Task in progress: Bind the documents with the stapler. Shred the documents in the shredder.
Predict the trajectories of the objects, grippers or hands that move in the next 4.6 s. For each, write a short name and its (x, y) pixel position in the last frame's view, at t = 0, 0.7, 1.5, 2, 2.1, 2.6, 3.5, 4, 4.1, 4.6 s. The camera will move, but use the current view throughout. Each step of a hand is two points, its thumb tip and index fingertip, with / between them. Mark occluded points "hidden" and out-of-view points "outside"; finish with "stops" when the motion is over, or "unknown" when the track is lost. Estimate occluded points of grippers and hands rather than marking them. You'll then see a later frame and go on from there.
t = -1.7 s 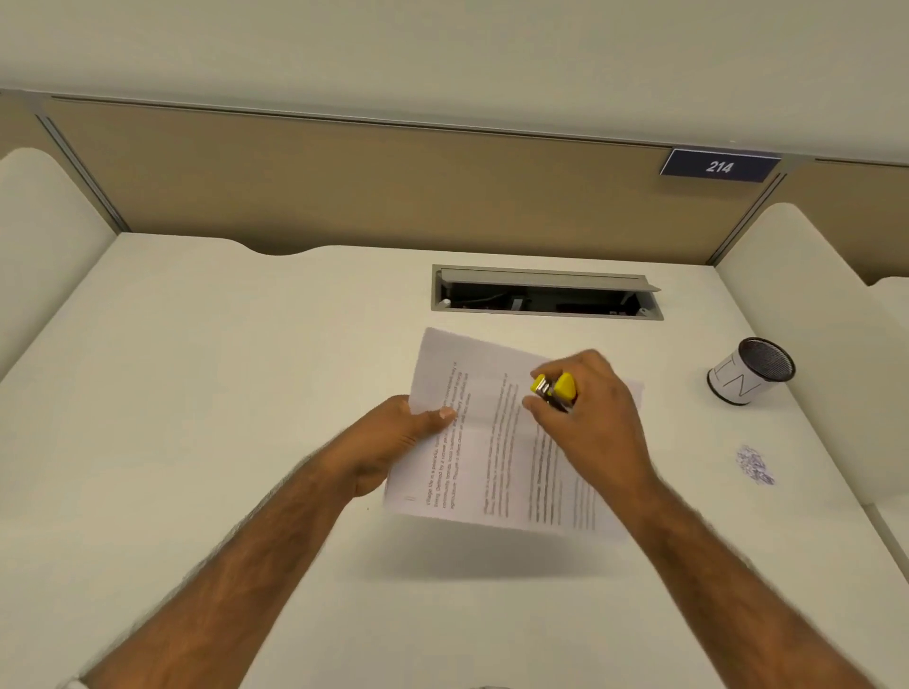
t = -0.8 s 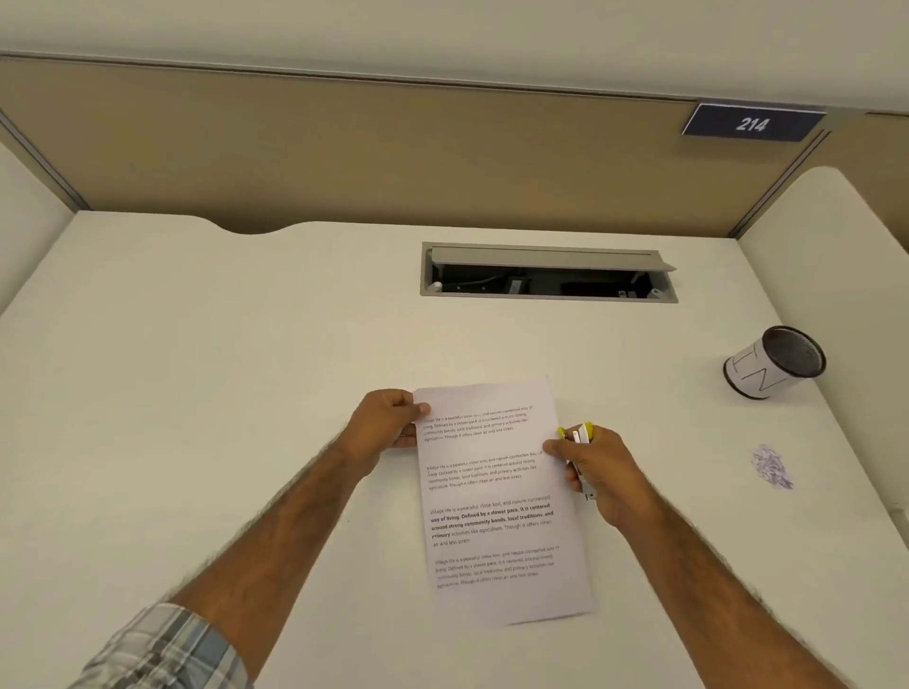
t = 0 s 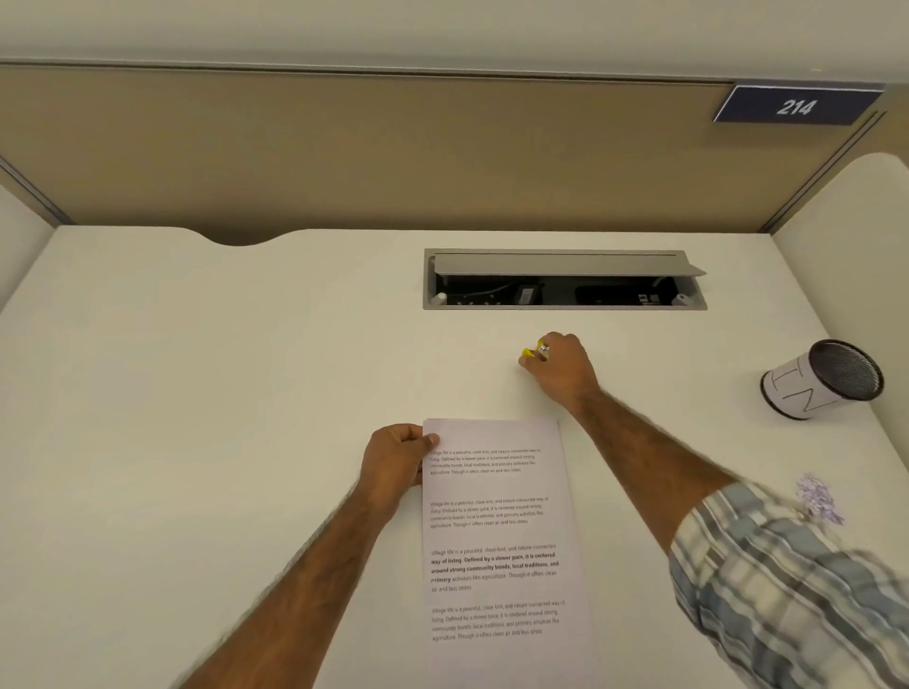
stack of printed documents: (506, 540) (509, 509) (474, 567) (474, 526) (481, 530) (480, 569) (471, 567) (435, 489) (425, 477) (510, 539)
left hand: (433, 438)/(432, 449) (423, 416)/(424, 431) (355, 448)/(394, 421) (385, 473)/(413, 435) (392, 470)/(421, 434) (395, 465)/(426, 445) (386, 468)/(417, 445) (387, 451)/(415, 439) (391, 453)/(416, 444) (367, 466)/(359, 382)
right hand: (524, 357)/(540, 353) (421, 532)/(467, 475) (566, 488)/(534, 484) (590, 468)/(559, 460) (593, 462)/(562, 454) (612, 424)/(590, 425) (617, 410)/(614, 401) (408, 620)/(496, 499) (414, 605)/(476, 514) (592, 523)/(572, 518)

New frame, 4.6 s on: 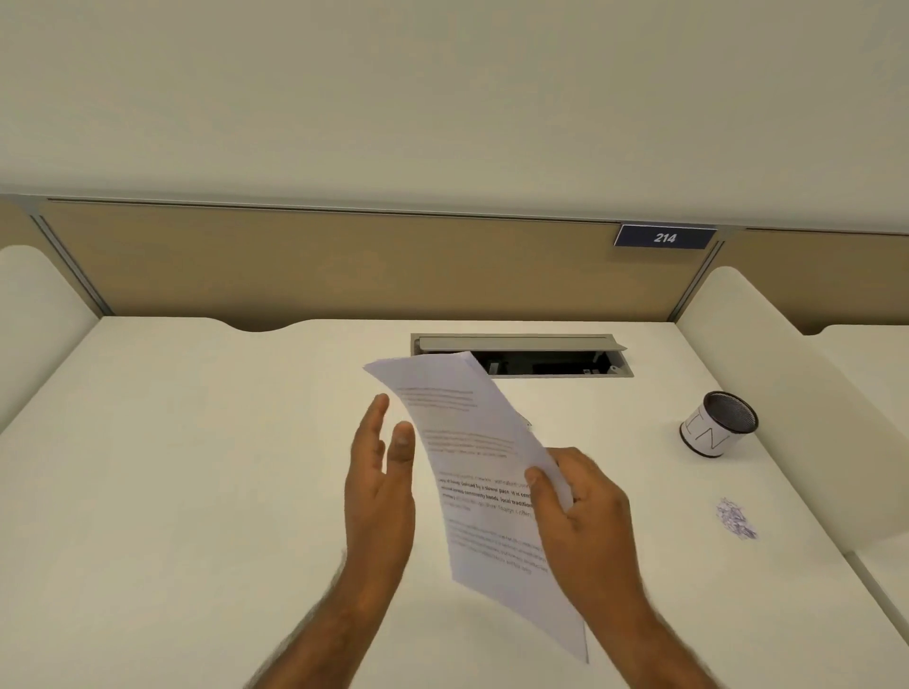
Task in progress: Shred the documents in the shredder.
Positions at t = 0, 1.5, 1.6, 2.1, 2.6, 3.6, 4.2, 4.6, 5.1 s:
stack of printed documents: (486, 490) (492, 575) stops
small yellow and silver stapler: (506, 412) (506, 412) (506, 412) (506, 412) (506, 412) (481, 453) (453, 475) (446, 479) (446, 477)
left hand: (400, 422)/(385, 391) (427, 495)/(410, 468) (437, 507)/(413, 472) (445, 521)/(424, 477) stops
right hand: (537, 472)/(524, 467) (530, 550)/(525, 549) (534, 553)/(533, 560) (529, 513)/(535, 513) (468, 454)/(462, 448) (488, 435)/(475, 441) (453, 477)/(448, 469) (449, 481)/(443, 472) (445, 482)/(439, 474)

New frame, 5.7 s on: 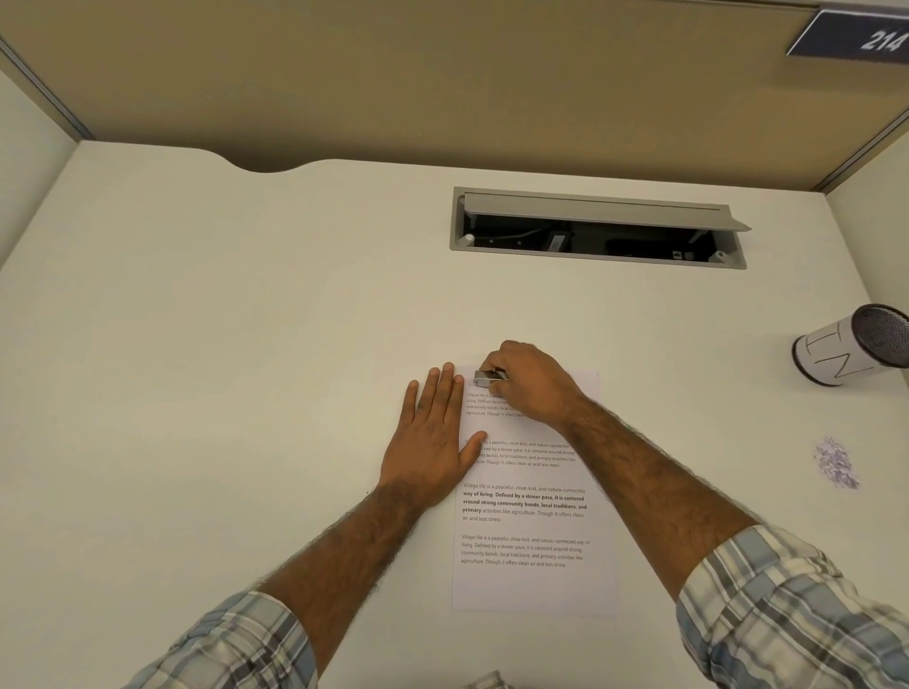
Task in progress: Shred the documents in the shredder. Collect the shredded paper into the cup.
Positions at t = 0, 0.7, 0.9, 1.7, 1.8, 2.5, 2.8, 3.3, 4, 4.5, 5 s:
small yellow and silver stapler: (491, 376) (519, 325) (521, 320) (538, 323) stops
left hand: (479, 428)/(454, 375) (479, 429)/(455, 375) (479, 428)/(455, 374) (479, 428)/(455, 375) (480, 428)/(455, 376) (480, 429)/(457, 375) (479, 428)/(456, 375) (475, 427)/(455, 373) (696, 471)/(670, 399) (792, 479)/(766, 413) (798, 481)/(774, 414)
right hand: (489, 385)/(483, 372) (518, 325)/(518, 319) (527, 318)/(522, 315) (472, 381)/(481, 382) (471, 377)/(479, 381) (467, 373)/(476, 377) (469, 374)/(481, 379) (552, 427)/(554, 429) (781, 518)/(781, 523) outside outside

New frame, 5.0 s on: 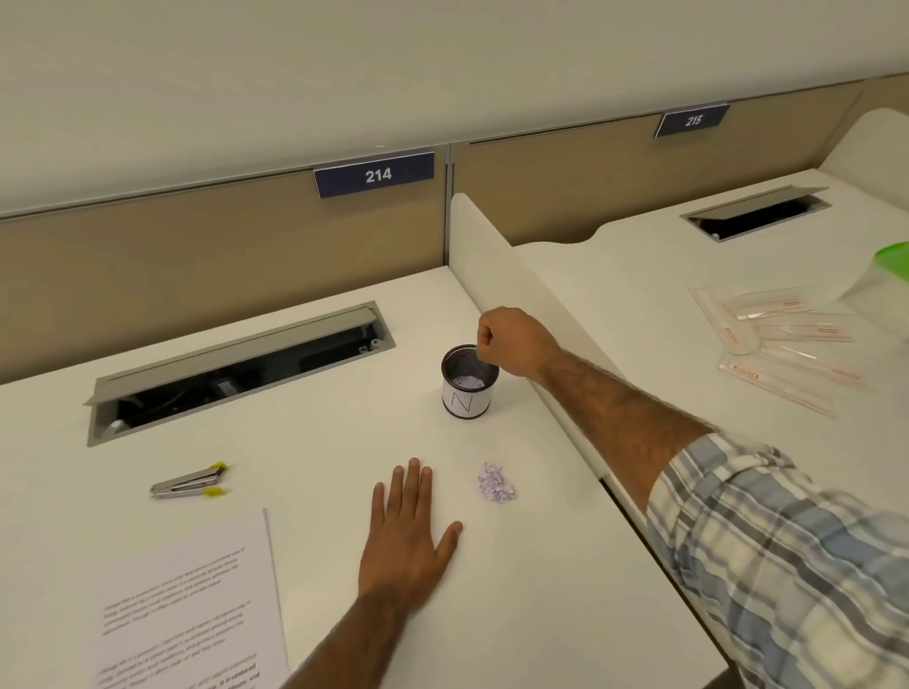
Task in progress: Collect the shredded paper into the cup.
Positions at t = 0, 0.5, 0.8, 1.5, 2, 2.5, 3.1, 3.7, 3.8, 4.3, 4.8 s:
stack of printed documents: (187, 632) (187, 632) (187, 632) (187, 632) (187, 632) (187, 632) outside outside outside (11, 661) (63, 611)
left hand: (452, 521)/(422, 468) (451, 520)/(422, 467) (452, 519)/(422, 468) (202, 628)/(184, 571) outside/(84, 667) outside/(93, 663) outside/(74, 662) outside outside outside outside
right hand: (493, 352)/(486, 353) (483, 347)/(477, 352) (469, 342)/(475, 342) (314, 515)/(313, 498) (234, 590)/(248, 520) (217, 574)/(235, 520) (216, 676)/(191, 665) outside/(76, 680) outside/(106, 640) (153, 608)/(158, 574) (211, 574)/(193, 544)

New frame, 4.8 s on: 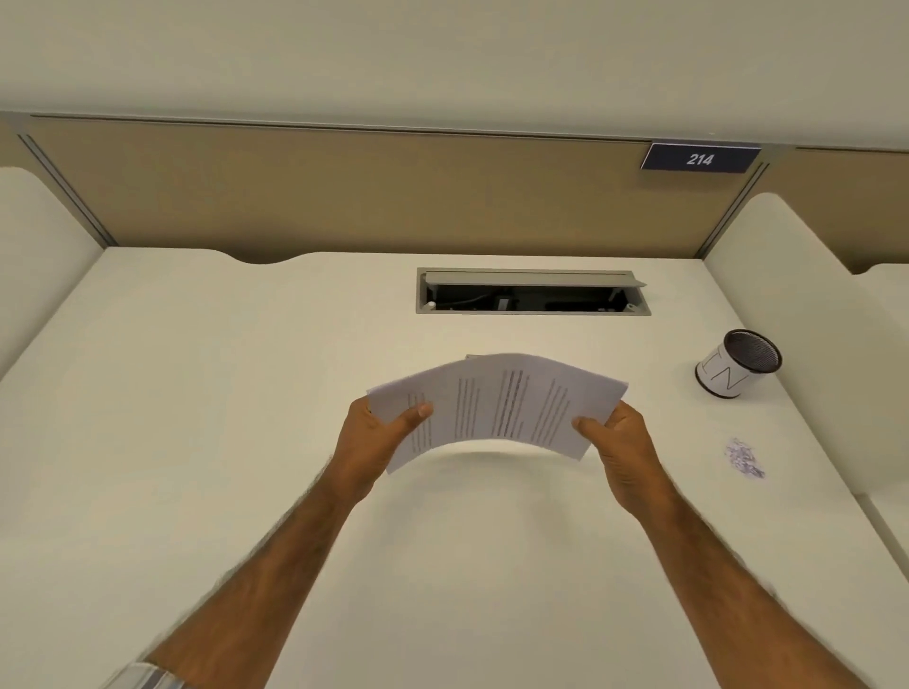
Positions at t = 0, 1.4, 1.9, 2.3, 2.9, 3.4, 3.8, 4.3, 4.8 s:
stack of printed documents: (497, 402) (505, 428) (506, 421) (506, 423) (508, 451) (492, 425) (499, 403) (504, 412) (487, 403)
left hand: (427, 404)/(424, 384) (432, 428)/(427, 413) (434, 427)/(429, 409) (436, 423)/(434, 410) (429, 432)/(436, 427) (421, 416)/(423, 411) (426, 410)/(428, 392) (430, 409)/(430, 393) (427, 372)/(441, 381)
right hand: (573, 421)/(570, 396) (586, 433)/(579, 407) (580, 432)/(576, 409) (580, 428)/(575, 410) (584, 435)/(568, 418) (573, 410)/(559, 392) (571, 419)/(567, 394) (577, 416)/(575, 390) (579, 388)/(597, 333)

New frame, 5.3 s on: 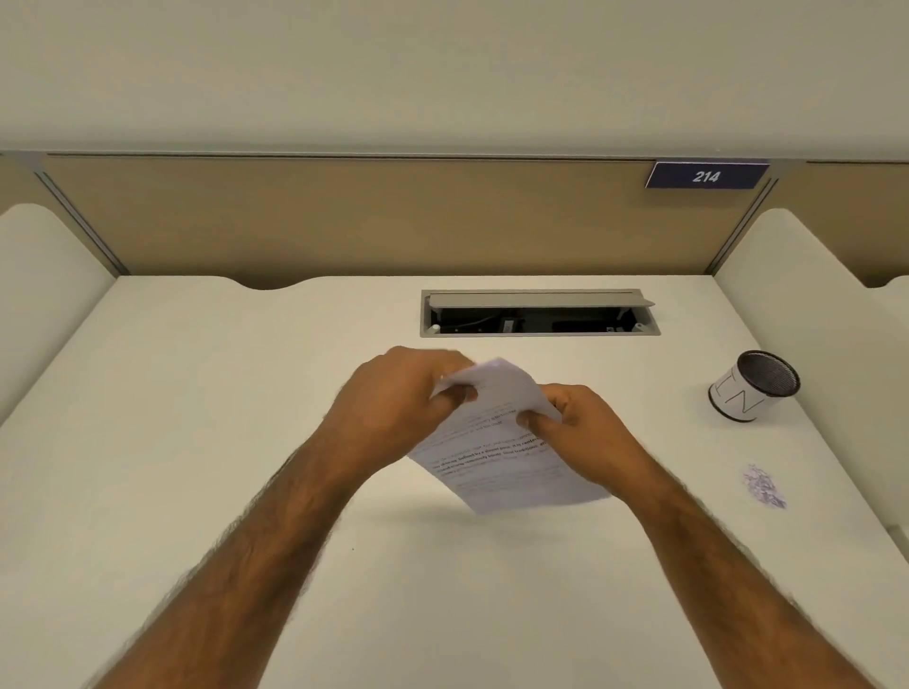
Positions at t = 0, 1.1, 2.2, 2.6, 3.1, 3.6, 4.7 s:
stack of printed documents: (500, 445) (502, 437) (496, 361) (508, 394) (495, 423) (497, 449) (435, 430)
left hand: (463, 378)/(469, 355) (467, 416)/(475, 396) (409, 343)/(408, 309) (397, 377)/(410, 364) (420, 435)/(423, 414) (423, 460)/(420, 442) (358, 431)/(370, 421)
right hand: (524, 411)/(506, 412) (555, 416)/(545, 393) (570, 429)/(572, 392) (598, 408)/(599, 379) (576, 437)/(572, 419) (568, 460)/(569, 437) (544, 369)/(535, 391)

